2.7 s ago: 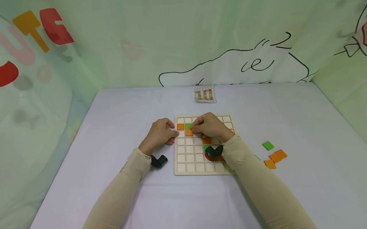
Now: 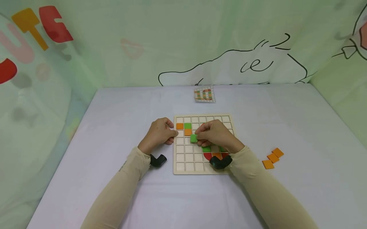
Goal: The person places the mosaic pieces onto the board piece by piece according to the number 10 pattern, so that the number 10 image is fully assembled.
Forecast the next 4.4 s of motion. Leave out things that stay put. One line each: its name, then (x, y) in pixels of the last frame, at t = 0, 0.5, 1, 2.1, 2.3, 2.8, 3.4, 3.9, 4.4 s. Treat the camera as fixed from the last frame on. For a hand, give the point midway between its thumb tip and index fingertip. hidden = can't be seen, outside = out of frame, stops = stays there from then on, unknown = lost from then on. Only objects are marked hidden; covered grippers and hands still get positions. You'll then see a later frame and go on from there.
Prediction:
orange square tile: (278, 153) (278, 153) (278, 153) (278, 154) (277, 154) (276, 154) (270, 149) (227, 143) (199, 146)
right hand: (204, 136) (199, 137) (199, 132) (280, 146) (283, 150) (282, 153) (276, 145) (235, 139) (209, 143)

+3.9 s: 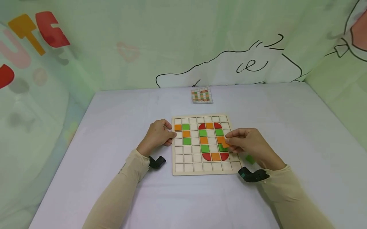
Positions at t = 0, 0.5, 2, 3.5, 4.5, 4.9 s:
orange square tile: (225, 143) (197, 146) (187, 149) stops
green square tile: (251, 159) (251, 159) hidden (231, 151) (191, 155) (188, 157)
right hand: (233, 139) (207, 143) (213, 142) (239, 148) (200, 152) (199, 155)

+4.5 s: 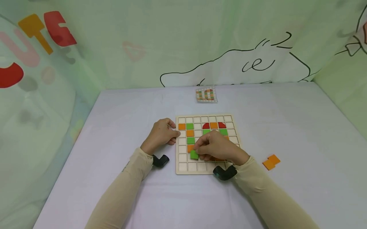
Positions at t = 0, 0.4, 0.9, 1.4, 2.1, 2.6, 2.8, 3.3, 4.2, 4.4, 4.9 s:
orange square tile: (274, 159) (274, 159) (274, 159) (274, 159) (272, 159) (269, 159) (264, 156) (229, 151) (202, 154) (201, 155) (201, 157)
right hand: (204, 152) (203, 154) (206, 150) (269, 150) (277, 159) (275, 159) (270, 154) (238, 149) (211, 152) (211, 153) (222, 150)

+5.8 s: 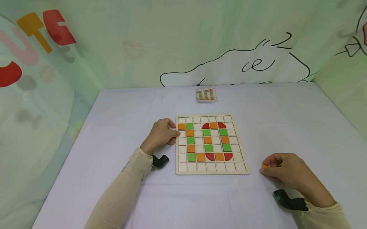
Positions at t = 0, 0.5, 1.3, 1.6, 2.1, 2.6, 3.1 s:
orange square tile: (265, 167) (264, 168) (218, 155) (200, 154) (185, 156) (182, 156) hidden
right hand: (270, 167) (270, 168) (229, 153) (210, 152) (196, 153) (194, 154) unknown

